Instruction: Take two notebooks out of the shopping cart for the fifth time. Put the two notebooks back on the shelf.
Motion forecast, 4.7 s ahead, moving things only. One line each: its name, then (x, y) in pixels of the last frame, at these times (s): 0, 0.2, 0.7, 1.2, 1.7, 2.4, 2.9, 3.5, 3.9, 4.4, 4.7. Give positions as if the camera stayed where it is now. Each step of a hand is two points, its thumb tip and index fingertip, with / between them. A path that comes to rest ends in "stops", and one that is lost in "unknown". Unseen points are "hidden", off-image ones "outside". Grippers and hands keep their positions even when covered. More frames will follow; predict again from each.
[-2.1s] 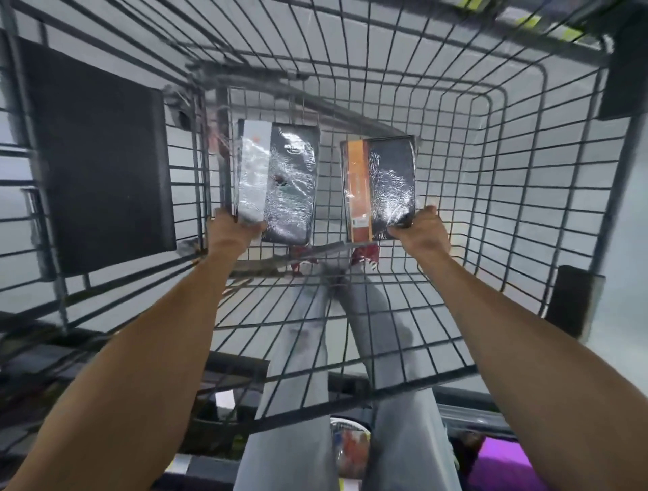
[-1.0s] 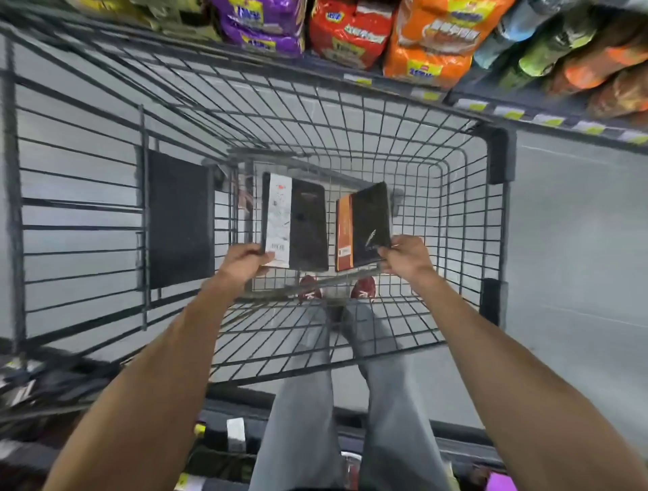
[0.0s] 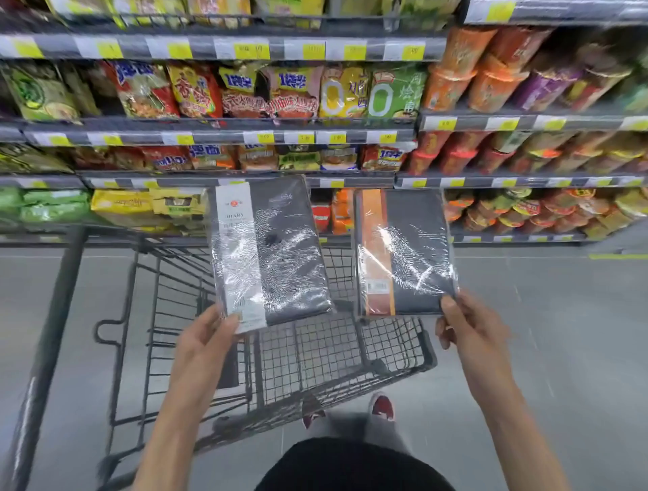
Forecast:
black notebook with white band: (269, 252) (316, 240) (520, 223) outside outside outside outside outside outside outside outside
black notebook with orange band: (403, 252) (464, 254) outside outside outside outside outside outside outside outside outside
left hand: (236, 314)/(237, 298) (284, 308)/(283, 285) (505, 284)/(442, 247) outside/(621, 266) outside outside outside outside outside outside outside
right hand: (444, 299)/(436, 306) (505, 311)/(495, 322) outside outside outside outside outside outside outside outside outside

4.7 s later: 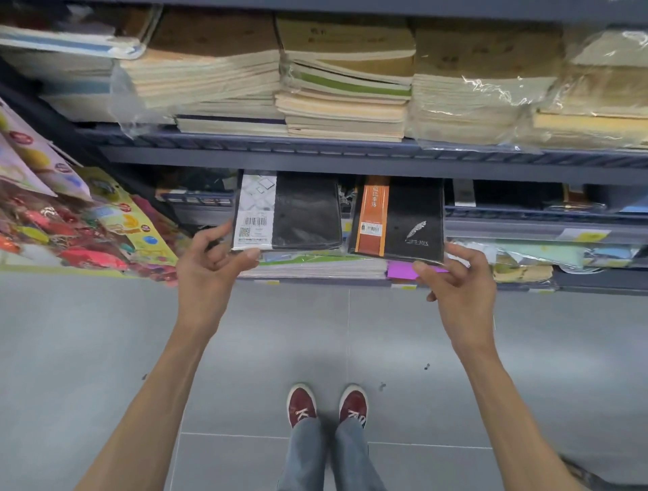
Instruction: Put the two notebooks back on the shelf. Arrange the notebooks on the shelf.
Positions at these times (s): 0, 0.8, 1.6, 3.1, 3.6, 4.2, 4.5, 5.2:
black notebook with white band: (289, 212) (293, 189) (296, 179) (292, 175) (292, 175) (293, 175) (282, 169) (284, 175)
black notebook with orange band: (398, 219) (399, 197) (396, 185) stops
stack of white-banded black notebooks: hidden (299, 198) (299, 198) (299, 198) (299, 198) (298, 194) (289, 187) (290, 193)
left hand: (254, 253)/(235, 227) (258, 204)/(239, 194) (267, 183)/(246, 181) (241, 213)/(237, 198) (270, 211)/(256, 196) (279, 204)/(258, 210) (269, 193)/(250, 203) (264, 195)/(254, 200)
right hand: (417, 263)/(445, 249) (422, 218)/(443, 212) (419, 197)/(439, 196) (331, 224)/(342, 213) (336, 216)/(348, 204) (334, 200)/(348, 190) (324, 193)/(334, 187) (322, 198)/(337, 184)

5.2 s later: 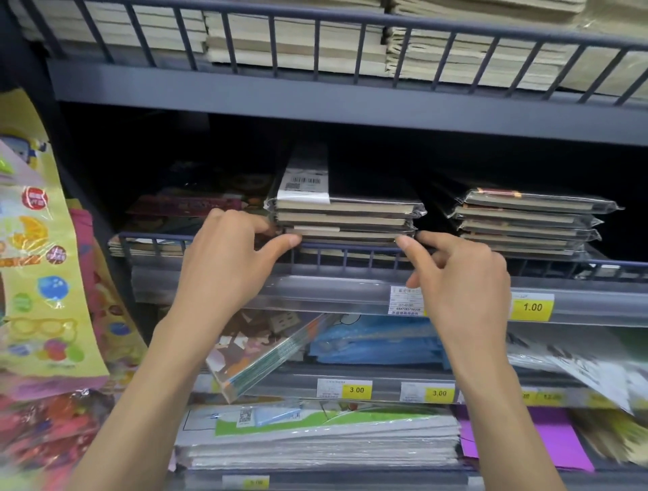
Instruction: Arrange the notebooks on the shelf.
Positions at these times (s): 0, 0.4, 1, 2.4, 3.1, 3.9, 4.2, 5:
black notebook with white band: (344, 184) (345, 182) (353, 181) stops
left hand: (301, 231)/(279, 251) (301, 221)/(283, 240) (307, 221)/(288, 232) (301, 200)/(284, 207) (296, 209)/(281, 207) (305, 216)/(294, 227) (307, 217)/(295, 221) (313, 246)/(296, 223)
right hand: (400, 233)/(413, 225) (391, 238)/(402, 228) (406, 230)/(417, 222) (426, 206)/(416, 208) (428, 218)/(420, 216) (415, 228)/(417, 223) (416, 231)/(415, 228) (466, 266)/(476, 240)

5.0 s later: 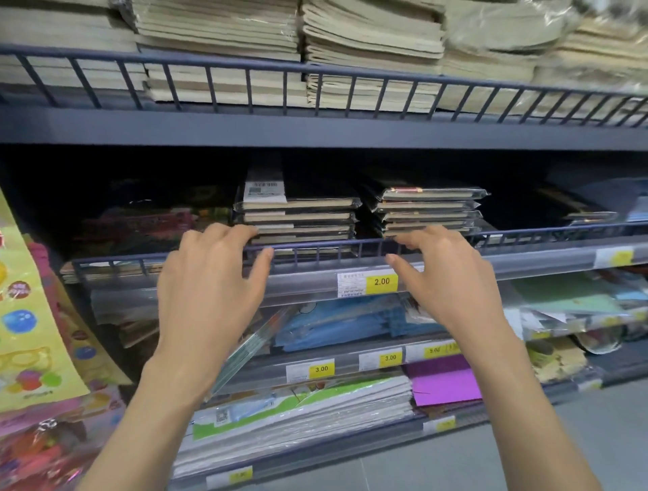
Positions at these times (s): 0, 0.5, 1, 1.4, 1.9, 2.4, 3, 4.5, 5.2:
stack of orange-banded black notebooks: (427, 216) (427, 216) (422, 215) (414, 221) (415, 231) stops
left hand: (266, 248)/(249, 230) (382, 239)/(369, 220) (397, 227)/(374, 233) (384, 222)/(369, 236) (376, 227)/(364, 239) (374, 222)/(362, 230) (384, 227)/(361, 219) (385, 227)/(360, 232) (369, 229)/(361, 228)
right hand: (391, 249)/(397, 227) (471, 245)/(475, 227) (463, 222)/(471, 219) (449, 222)/(450, 230) (450, 222)/(454, 214) (445, 220)/(447, 221) (448, 212)/(445, 213) (447, 223)/(451, 240) (447, 223)/(448, 240)

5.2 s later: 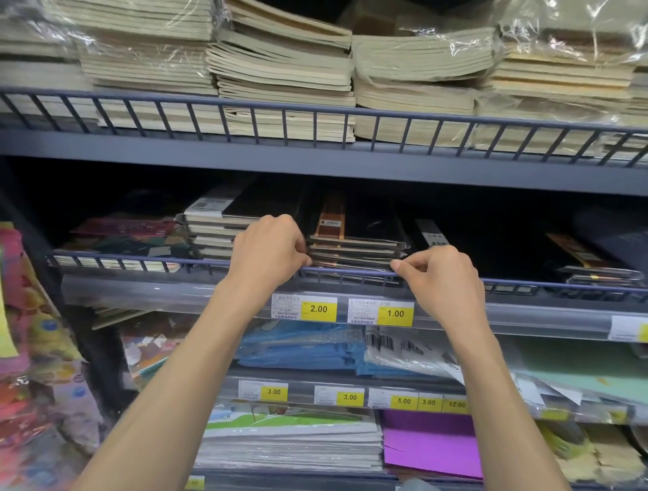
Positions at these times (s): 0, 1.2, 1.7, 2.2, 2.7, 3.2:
stack of orange-banded black notebooks: (356, 260) (354, 262) (352, 262) (346, 260) (372, 254) (372, 254)
left hand: (312, 253)/(305, 251) (310, 248)/(303, 253) (321, 237)/(308, 251) (305, 234)/(298, 251) (177, 224)/(162, 223) (187, 219)/(185, 228)
right hand: (394, 257)/(397, 276) (394, 252)/(412, 249) (392, 240)/(402, 257) (390, 239)/(409, 235) (275, 225)/(295, 205) (277, 229)/(293, 219)

